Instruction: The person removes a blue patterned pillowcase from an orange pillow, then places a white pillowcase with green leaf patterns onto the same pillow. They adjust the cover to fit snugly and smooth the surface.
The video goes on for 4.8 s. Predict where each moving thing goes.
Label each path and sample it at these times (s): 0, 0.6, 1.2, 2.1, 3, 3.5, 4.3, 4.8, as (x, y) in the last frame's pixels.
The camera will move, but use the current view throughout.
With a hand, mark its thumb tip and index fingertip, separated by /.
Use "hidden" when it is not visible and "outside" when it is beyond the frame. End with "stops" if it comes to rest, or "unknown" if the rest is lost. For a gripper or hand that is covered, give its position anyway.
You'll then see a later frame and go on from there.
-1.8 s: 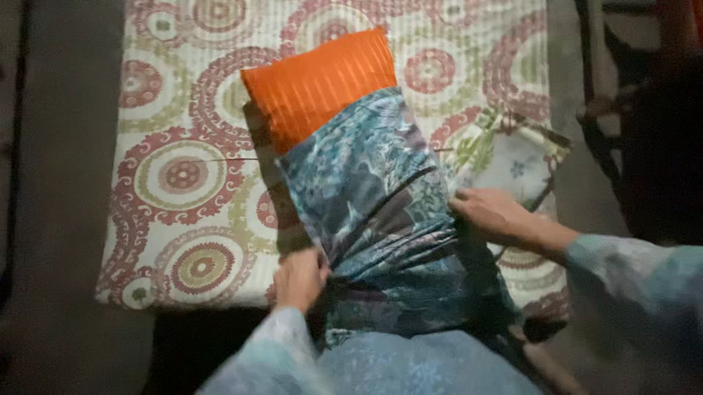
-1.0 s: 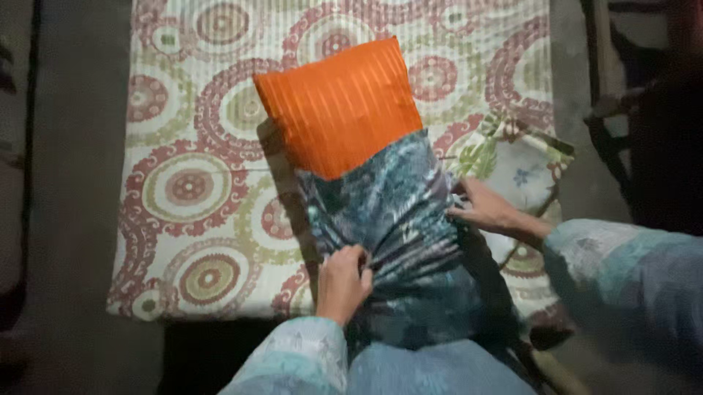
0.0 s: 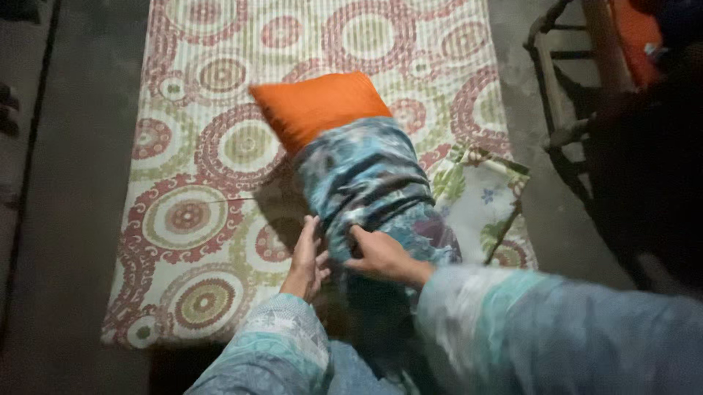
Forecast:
orange striped pillow: (368, 192) (347, 206) (350, 209) (359, 216) outside outside outside outside
blue patterned pillowcase: (379, 219) (364, 250) (363, 261) (375, 238) (381, 353) outside (490, 384) (441, 341)
left hand: (316, 225)/(322, 224) (328, 251)/(327, 232) (331, 274)/(295, 278) (313, 289)/(307, 289) outside/(241, 375) outside outside (219, 321)/(243, 285)
right hand: (344, 258)/(348, 240) (395, 220)/(390, 209) (441, 242)/(447, 244) (489, 244)/(487, 248) (643, 289)/(631, 289) (657, 337)/(620, 328) outside/(658, 226) (663, 201)/(607, 204)

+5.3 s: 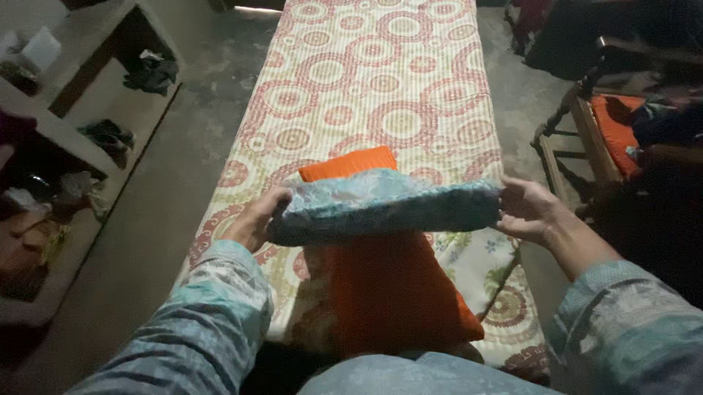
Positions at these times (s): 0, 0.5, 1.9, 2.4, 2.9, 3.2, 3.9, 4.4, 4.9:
blue patterned pillowcase: (384, 205) (373, 220) (376, 192) (383, 246) (388, 246) (384, 238) (530, 262) (699, 241) outside
left hand: (285, 195)/(286, 200) (271, 195)/(265, 209) (249, 216)/(259, 224) (279, 233)/(283, 236) (321, 262)/(323, 283) (326, 262)/(325, 277) (464, 242)/(448, 242) (687, 228)/(672, 217) outside
right hand: (496, 178)/(482, 190) (482, 186)/(479, 193) (511, 227)/(507, 223) (490, 247)/(485, 254) (439, 267)/(439, 281) (432, 276)/(434, 251) (587, 273)/(590, 279) outside outside

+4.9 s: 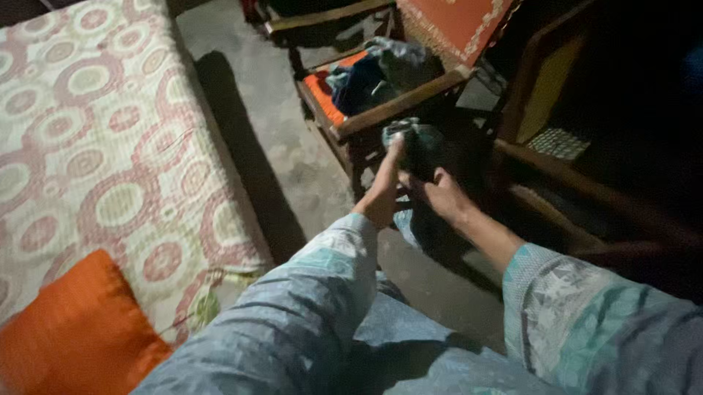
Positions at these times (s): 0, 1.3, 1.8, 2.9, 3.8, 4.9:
orange striped pillow: (77, 346) (77, 346) (77, 346) (122, 318) (84, 315) (78, 347)
blue patterned pillowcase: (417, 170) (380, 67) (380, 67) hidden hidden hidden
white pillowcase with green leaves: (214, 302) (214, 302) (214, 302) (214, 302) (247, 277) (54, 394)
left hand: (395, 139)/(406, 143) (350, 159)/(352, 167) (315, 274)/(317, 282) (163, 354)/(168, 349) (134, 351)/(132, 351) (120, 356)/(162, 340)
right hand: (415, 178)/(429, 175) (387, 153)/(378, 150) (361, 268)/(350, 264) (261, 315)/(271, 303) (281, 340)/(289, 338) (150, 341)/(139, 326)

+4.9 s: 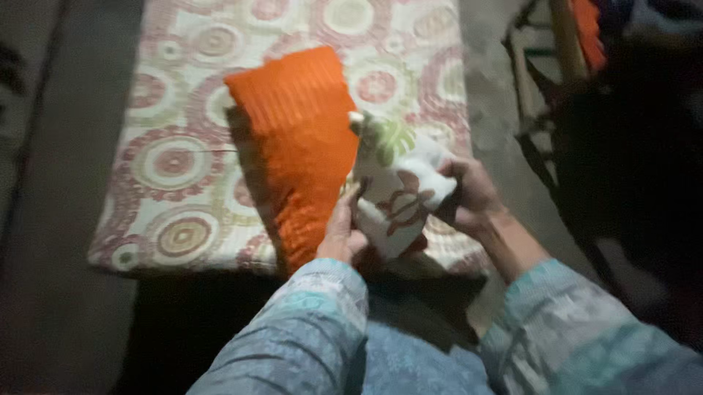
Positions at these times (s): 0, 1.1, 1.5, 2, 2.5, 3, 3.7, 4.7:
orange striped pillow: (319, 165) (311, 153) (304, 152) (317, 148) (329, 142) (356, 139) (348, 154) (266, 135)
white pillowcase with green leaves: (398, 181) (145, 161) (154, 156) (154, 156) (154, 156) (154, 156) (154, 156) (140, 159)
left hand: (359, 182)/(378, 182) (206, 207)/(209, 211) (274, 178)/(270, 191) (291, 124)/(279, 145) (296, 182)/(311, 191) (314, 192)/(325, 196) (240, 229)/(242, 233) (189, 221)/(187, 225)
right hand: (439, 168)/(416, 156) (289, 187)/(306, 168) (302, 169)/(302, 168) (335, 146)/(337, 140) (367, 159)/(374, 154) (361, 144)/(369, 138) (309, 199)/(313, 199) (210, 183)/(213, 172)

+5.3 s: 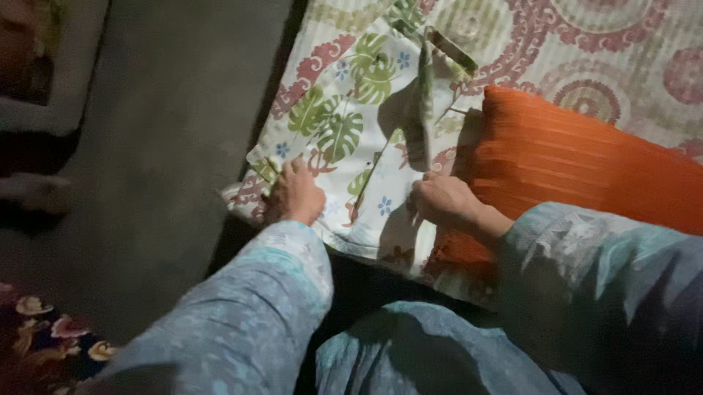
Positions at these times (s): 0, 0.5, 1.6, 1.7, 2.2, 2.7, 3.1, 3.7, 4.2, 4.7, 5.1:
orange striped pillow: (610, 197) (610, 197) (652, 242) (673, 244) outside outside outside outside outside outside outside
white pillowcase with green leaves: (362, 143) (367, 143) (394, 135) (403, 137) (424, 141) (512, 161) (445, 161) (452, 146) (484, 158) (606, 165) (503, 156)
left hand: (310, 184)/(301, 165) (375, 207)/(362, 201) (383, 159)/(383, 161) (378, 144)/(379, 146) (468, 119)/(456, 130) (549, 172)/(542, 161) (444, 222)/(434, 219) (456, 183)/(450, 178) (493, 186)/(471, 182) (649, 213)/(619, 215) (527, 253)/(490, 254)
right hand: (423, 200)/(426, 199) (413, 185)/(415, 185) (463, 205)/(447, 191) (471, 203)/(462, 192) (609, 208)/(612, 204) (608, 186)/(598, 169) (583, 174)/(573, 148) (543, 229)/(564, 182) (570, 217)/(582, 169) (552, 207)/(556, 186) (607, 220)/(606, 197)

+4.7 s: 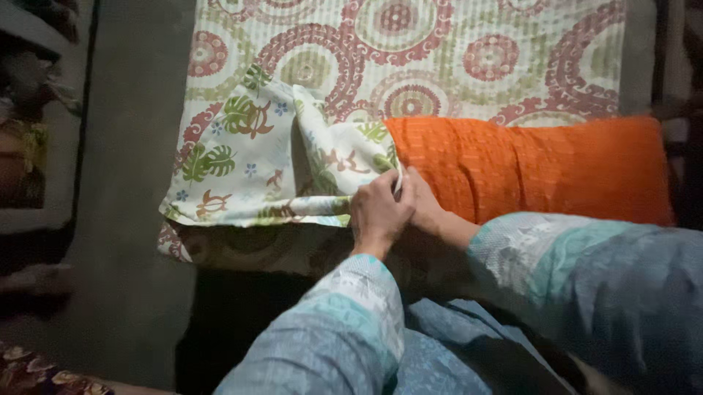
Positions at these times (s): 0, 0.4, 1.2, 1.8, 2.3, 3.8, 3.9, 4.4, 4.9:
orange striped pillow: (500, 181) (489, 199) (495, 196) (494, 188) (494, 199) (481, 202) (486, 192) (488, 195) (486, 205)
white pillowcase with green leaves: (275, 159) (273, 174) (260, 156) (280, 148) (274, 175) (273, 161) (290, 159) (263, 147) (296, 160)
left hand: (404, 181)/(398, 189) (377, 241)/(351, 250) (368, 141)/(361, 145) (374, 169)/(363, 153) (335, 255)/(323, 252) (386, 155)/(384, 155) (419, 146)/(414, 149) (383, 144)/(374, 140) (434, 142)/(426, 144)
right hand: (384, 197)/(385, 179) (414, 195)/(407, 177) (417, 149)/(436, 147) (390, 188)/(392, 172) (387, 244)/(363, 213) (444, 162)/(462, 140) (440, 161)/(457, 141) (437, 177)/(455, 162) (437, 170)/(457, 142)

